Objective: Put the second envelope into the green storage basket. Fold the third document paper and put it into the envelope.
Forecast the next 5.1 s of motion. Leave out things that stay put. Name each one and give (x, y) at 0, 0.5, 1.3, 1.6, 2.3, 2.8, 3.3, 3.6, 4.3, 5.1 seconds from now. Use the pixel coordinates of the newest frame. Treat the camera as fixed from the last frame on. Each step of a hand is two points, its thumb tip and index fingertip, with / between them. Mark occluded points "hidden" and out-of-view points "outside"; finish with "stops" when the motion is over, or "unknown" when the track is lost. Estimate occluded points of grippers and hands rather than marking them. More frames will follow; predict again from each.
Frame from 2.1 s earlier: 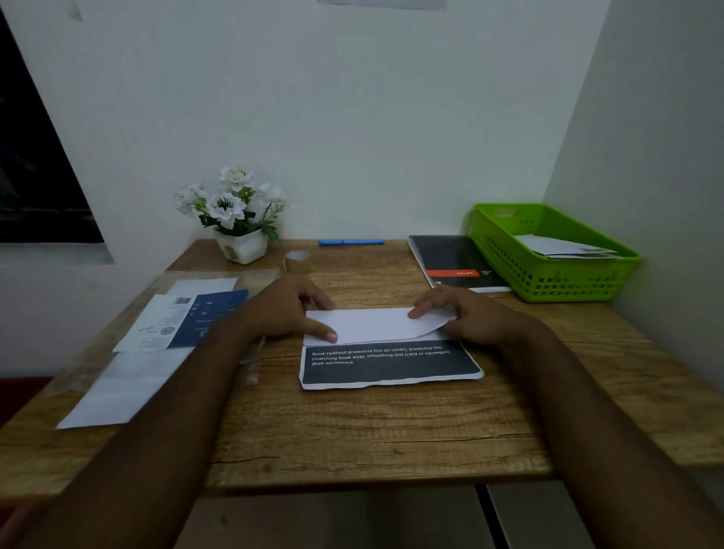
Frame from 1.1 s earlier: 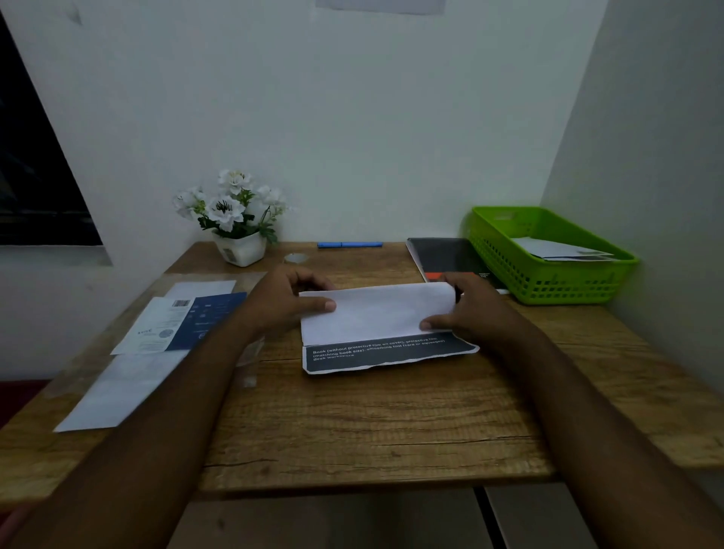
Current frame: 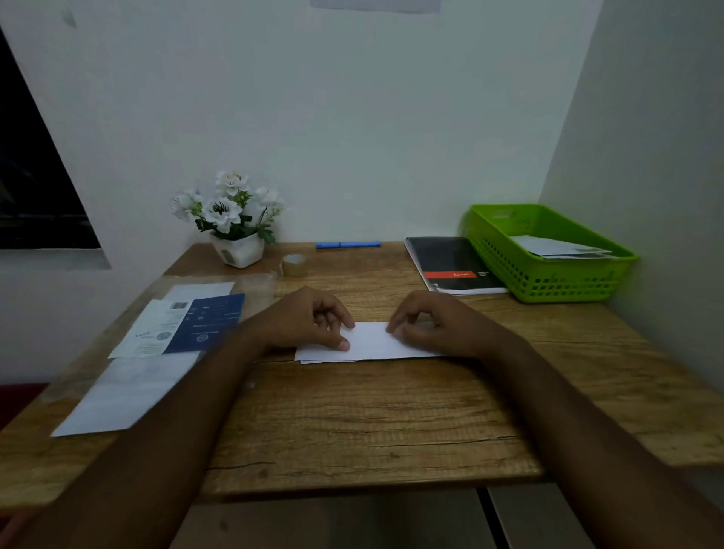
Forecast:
folded printed document: (378, 342) (374, 344) (374, 364) (342, 373) (385, 346) stops
long white envelope: (136, 378) (136, 378) (136, 378) (136, 378) (136, 378) (112, 404) (104, 396) (48, 441) (341, 320) (340, 331)
left hand: (350, 347)/(354, 328) (354, 358)/(350, 331) (272, 358)/(263, 348) (207, 387)/(196, 364) (151, 394)/(148, 362) (138, 373)/(144, 368) (136, 367)/(140, 358) (134, 368)/(135, 361) (138, 350)/(139, 339) (247, 326)/(229, 301)
right hand: (397, 334)/(387, 333) (389, 357)/(380, 333) (439, 345)/(418, 345) (372, 348)/(355, 350) (190, 399)/(182, 388) (150, 408)/(143, 396) (133, 424)/(140, 412) (166, 431)/(164, 413) (509, 273)/(516, 281) (457, 298)/(460, 279)

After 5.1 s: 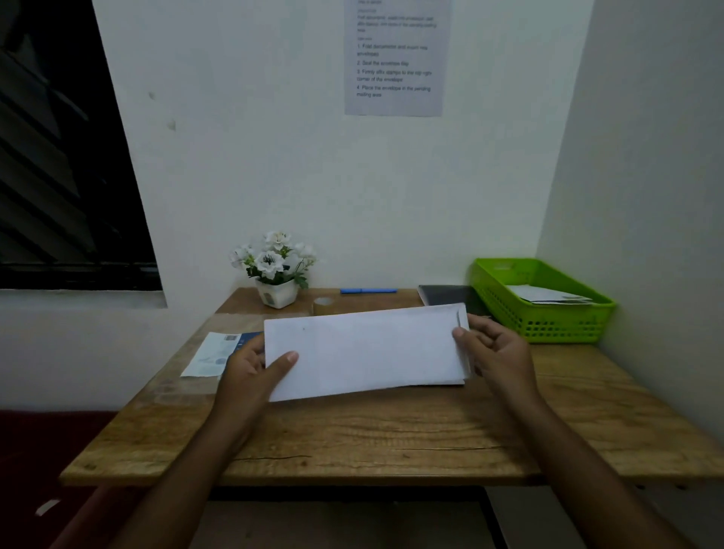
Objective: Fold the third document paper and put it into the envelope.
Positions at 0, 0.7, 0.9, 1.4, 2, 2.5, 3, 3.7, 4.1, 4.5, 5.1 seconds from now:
folded printed document: (398, 356) (398, 356) (398, 356) (398, 356) (398, 356) (398, 356) (398, 356) (398, 356) (398, 356) (405, 338) (409, 297)
long white envelope: (365, 352) (324, 337) (326, 330) (328, 317) (328, 320) (328, 320) (329, 321) (334, 320) (323, 308) (295, 298) (282, 296)
left hand: (295, 349)/(282, 329) (398, 364)/(379, 287) (382, 356)/(375, 287) (364, 350)/(369, 285) (372, 355)/(369, 290) (373, 356)/(370, 291) (377, 355)/(377, 293) (376, 356)/(373, 293) (356, 346)/(354, 288) (327, 324)/(318, 276) (322, 320)/(312, 276)
right hand: (456, 332)/(458, 317) (402, 312)/(400, 300) (401, 314)/(397, 301) (408, 306)/(397, 308) (400, 318)/(395, 313) (398, 323)/(394, 309) (404, 328)/(399, 312) (398, 340)/(393, 306) (414, 355)/(418, 335) (432, 357)/(435, 346) (440, 318)/(443, 303)

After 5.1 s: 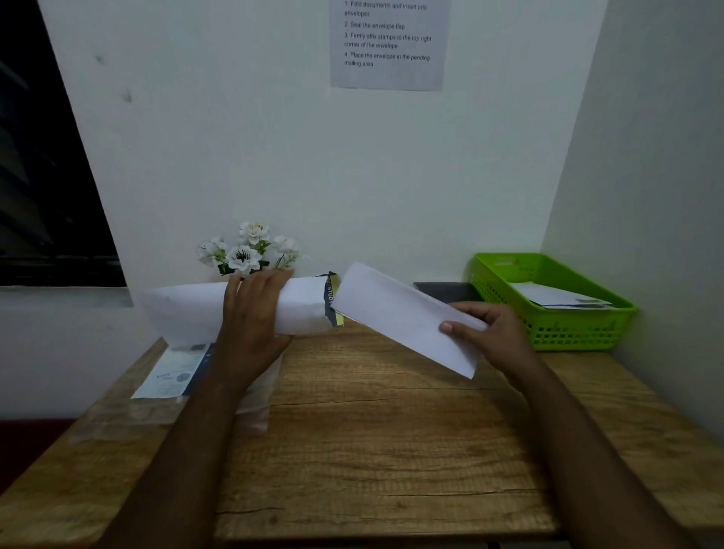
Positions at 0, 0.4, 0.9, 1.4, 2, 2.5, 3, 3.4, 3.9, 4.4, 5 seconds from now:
folded printed document: (407, 319) (406, 334) (412, 338) (400, 330) (395, 320) (392, 327) hidden hidden hidden hidden hidden
long white envelope: (242, 310) (244, 312) (274, 333) (269, 335) (271, 337) (289, 341) (298, 344) (301, 343) (302, 344) (328, 323) (391, 276)
left hand: (302, 329)/(289, 276) (301, 337)/(299, 281) (329, 365)/(340, 298) (329, 362)/(329, 294) (336, 362)/(331, 293) (351, 366)/(346, 296) (359, 371)/(360, 304) (362, 372)/(364, 319) (362, 376)/(365, 320) (393, 369)/(379, 318) (388, 327)/(387, 312)
right hand: (440, 326)/(444, 310) (435, 339)/(436, 315) (429, 326)/(442, 301) (446, 314)/(436, 318) (426, 321)/(426, 323) (404, 332)/(398, 326) (409, 320)/(401, 318) (405, 325)/(388, 329) (394, 332)/(387, 333) (402, 327)/(409, 330) (383, 337)/(380, 327)

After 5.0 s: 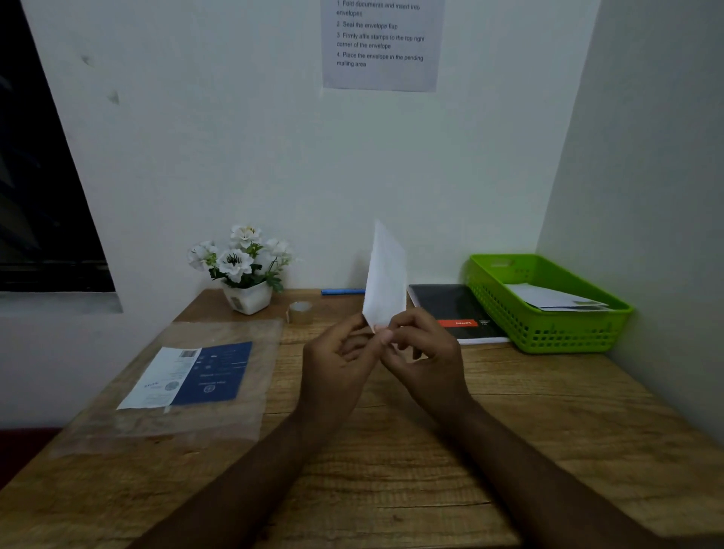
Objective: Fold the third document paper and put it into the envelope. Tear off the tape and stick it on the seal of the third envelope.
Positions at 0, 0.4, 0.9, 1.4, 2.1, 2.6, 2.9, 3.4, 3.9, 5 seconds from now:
long white envelope: (386, 280) (385, 308) (391, 365) (398, 403) stops
small tape roll: (300, 312) (300, 312) (300, 312) (300, 312) (300, 312) (300, 312) (300, 312) (300, 312) (306, 310) (313, 332)
left hand: (383, 332)/(382, 317) (328, 312)/(336, 314) (314, 346)/(320, 340) (315, 387)/(319, 377) (332, 400)/(344, 371) (331, 399)/(340, 376) (330, 378)/(339, 362) (289, 334)/(291, 329) (284, 324)/(282, 314) (327, 341)/(320, 310)
right hand: (378, 343)/(375, 332) (393, 353)/(361, 330) (419, 372)/(415, 351) (439, 418)/(426, 376) (472, 393)/(469, 380) (467, 393)/(469, 383) (444, 365)/(444, 362) (320, 323)/(317, 322) (305, 315)/(308, 317) (323, 328)/(328, 318)

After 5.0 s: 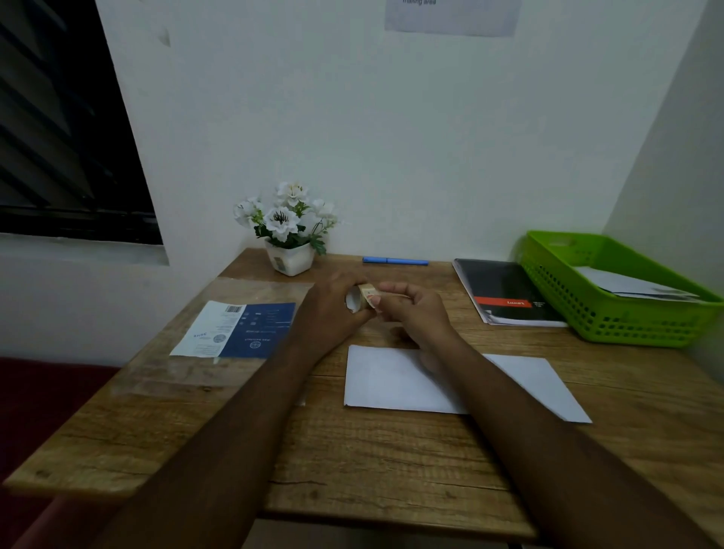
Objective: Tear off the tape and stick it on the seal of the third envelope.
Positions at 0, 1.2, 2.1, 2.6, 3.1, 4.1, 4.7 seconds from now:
small tape roll: (360, 298) (344, 272) hidden hidden hidden hidden (348, 279)
small postage stamp: (370, 294) (393, 283) (402, 264) (404, 272) (408, 267) (429, 248) (553, 308)
left hand: (373, 308)/(367, 276) (347, 282)/(350, 260) (394, 254)/(395, 240) (393, 261)/(398, 241) (393, 260)/(397, 241) (418, 252)/(428, 254) (473, 347)/(470, 343)
right hand: (372, 294)/(377, 285) (393, 284)/(396, 278) (399, 281)/(395, 282) (415, 268)/(411, 270) (418, 268)/(421, 257) (444, 236)/(446, 227) (557, 307)/(557, 304)

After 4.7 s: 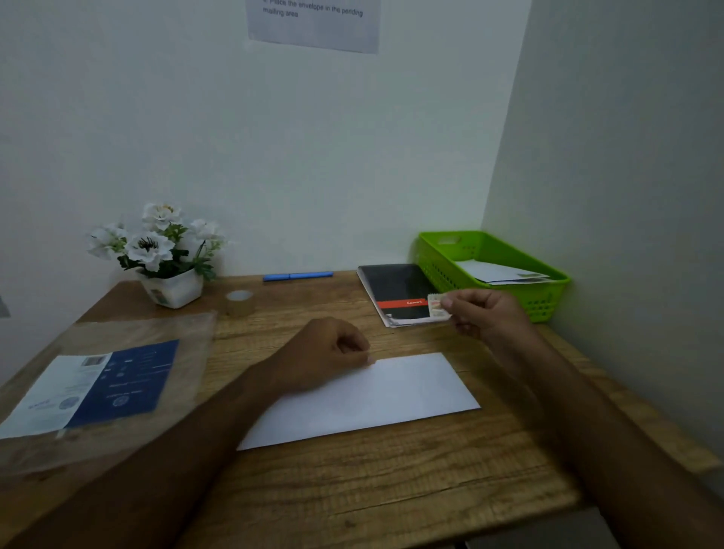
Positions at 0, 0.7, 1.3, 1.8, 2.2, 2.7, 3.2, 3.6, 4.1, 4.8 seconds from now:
long white envelope: (356, 398) (362, 404) (356, 401) (358, 401) (358, 402) (361, 398) (356, 404) (357, 403) (375, 379) (518, 248)
small postage stamp: (439, 304) (446, 349) (437, 349) (434, 349) (434, 349) (435, 343) (431, 348) (430, 345) (454, 327) (580, 289)
left hand: (373, 356)/(370, 351) (430, 351)/(428, 347) (417, 335)/(424, 336) (419, 338)/(425, 338) (431, 339)/(429, 337) (426, 330)/(430, 334) (434, 329)/(425, 342) (423, 316)/(413, 339) (437, 304)/(426, 311) (488, 282)/(470, 259)
right hand: (442, 303)/(442, 301) (451, 348)/(449, 341) (439, 344)/(442, 341) (436, 344)/(438, 341) (431, 343)/(439, 341) (430, 339)/(436, 353) (430, 358)/(430, 351) (441, 344)/(432, 351) (459, 321)/(455, 323) (583, 286)/(574, 285)

